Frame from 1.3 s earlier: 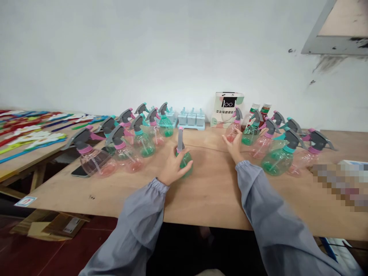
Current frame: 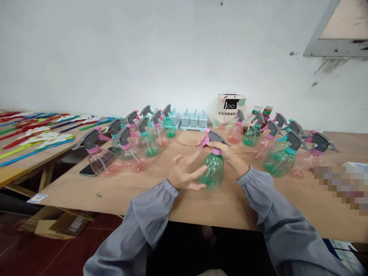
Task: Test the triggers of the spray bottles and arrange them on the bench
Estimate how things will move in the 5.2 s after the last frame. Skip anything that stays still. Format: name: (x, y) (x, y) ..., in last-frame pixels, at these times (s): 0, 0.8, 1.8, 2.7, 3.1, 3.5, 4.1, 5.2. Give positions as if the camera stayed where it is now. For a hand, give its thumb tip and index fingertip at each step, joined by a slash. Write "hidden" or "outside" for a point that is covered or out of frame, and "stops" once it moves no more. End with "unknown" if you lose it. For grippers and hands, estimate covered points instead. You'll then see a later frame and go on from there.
green spray bottle with pink collar: (213, 164) (217, 162) (216, 161) (224, 147) (238, 144) (241, 143) stops
pink spray bottle with pink collar: (132, 156) hidden (179, 153) (179, 153) (179, 152) (179, 153) (182, 153) (206, 162)
right hand: (205, 144)/(203, 144) (218, 141)/(216, 138) (219, 142)/(216, 138) (224, 129)/(223, 130) (235, 132)/(239, 133) (238, 132)/(243, 125) (237, 133)/(251, 116) (199, 147)/(194, 144)

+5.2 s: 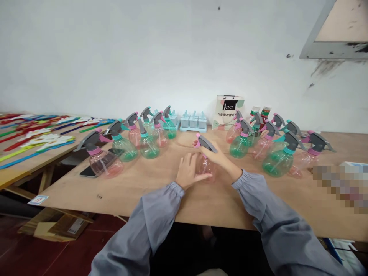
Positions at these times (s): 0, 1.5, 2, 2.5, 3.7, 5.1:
pink spray bottle with pink collar: (206, 163) hidden hidden (214, 161) (240, 154) (254, 155)
green spray bottle with teal collar: (148, 143) (185, 152) (185, 151) (185, 151) (185, 152) (198, 157)
left hand: (208, 171)/(195, 152) (192, 157)/(180, 146) (192, 157)/(181, 145) (192, 157)/(181, 145) (192, 157)/(181, 145) (206, 166)/(195, 150)

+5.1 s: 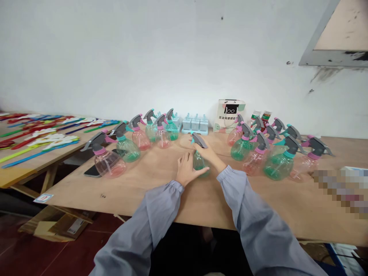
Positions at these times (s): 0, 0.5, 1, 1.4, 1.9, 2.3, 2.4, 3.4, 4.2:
green spray bottle with teal collar: (200, 159) (202, 162) (204, 162) (204, 161) (201, 162) (200, 165) (201, 164) (203, 162) (216, 139)
pink spray bottle with pink collar: (162, 136) (162, 136) (169, 145) (175, 154) stops
left hand: (207, 168)/(196, 152) (186, 149)/(179, 144) unknown
right hand: (192, 143)/(190, 136) (196, 145)/(192, 139) (198, 145)/(194, 140) (206, 140)/(202, 136) (203, 139)/(198, 135) (201, 143)/(195, 139) (203, 142)/(197, 138) (205, 138)/(202, 138) (208, 146)/(221, 139)

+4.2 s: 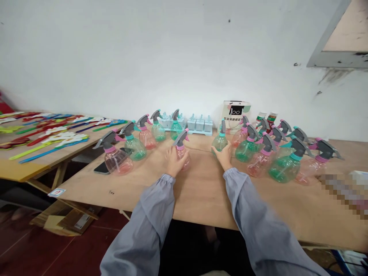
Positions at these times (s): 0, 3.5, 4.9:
green spray bottle with teal collar: (221, 140) (225, 134) (225, 134)
pink spray bottle with pink collar: (182, 153) (204, 163) (222, 154)
right hand: (212, 146)/(226, 140) (209, 143)/(207, 141) (218, 139)/(218, 135)

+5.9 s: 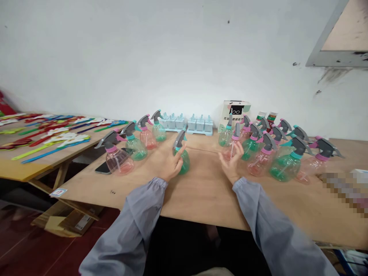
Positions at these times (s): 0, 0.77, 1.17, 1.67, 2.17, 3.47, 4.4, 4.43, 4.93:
dark green spray bottle with teal collar: (182, 157) (206, 160) (207, 161) (207, 161) (206, 169) (205, 162) (238, 163) (237, 163) (238, 156)
pink spray bottle with pink collar: (118, 156) (118, 156) (124, 157) (177, 152) (178, 153) (177, 153) (177, 153) (177, 153) (181, 156)
right hand: (219, 154)/(234, 143) (203, 147)/(199, 138) (202, 147)/(199, 138) (205, 141)/(200, 138) (205, 147)/(198, 141) (209, 142)/(206, 137) (238, 146)/(240, 146) (239, 146)/(242, 145) (260, 167)/(263, 148)

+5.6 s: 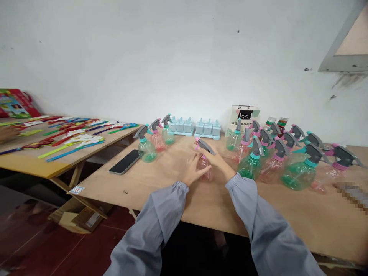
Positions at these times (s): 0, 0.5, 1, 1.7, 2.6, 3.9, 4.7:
pink spray bottle with pink collar: (204, 163) (211, 161) (213, 161) (212, 166) (208, 165) (214, 148) (211, 137)
green spray bottle with teal collar: (147, 147) (145, 144) (177, 154) (181, 155) hidden (183, 156) (184, 156)
left hand: (209, 165)/(206, 156) (147, 139)/(132, 138) (182, 153)/(173, 146) (186, 154)/(178, 148) unknown
right hand: (196, 147)/(195, 141) (208, 147)/(206, 143) (219, 141)/(215, 134) (214, 147)/(212, 142) (213, 145)/(211, 141) (206, 155)/(217, 146) (205, 137)/(218, 130)

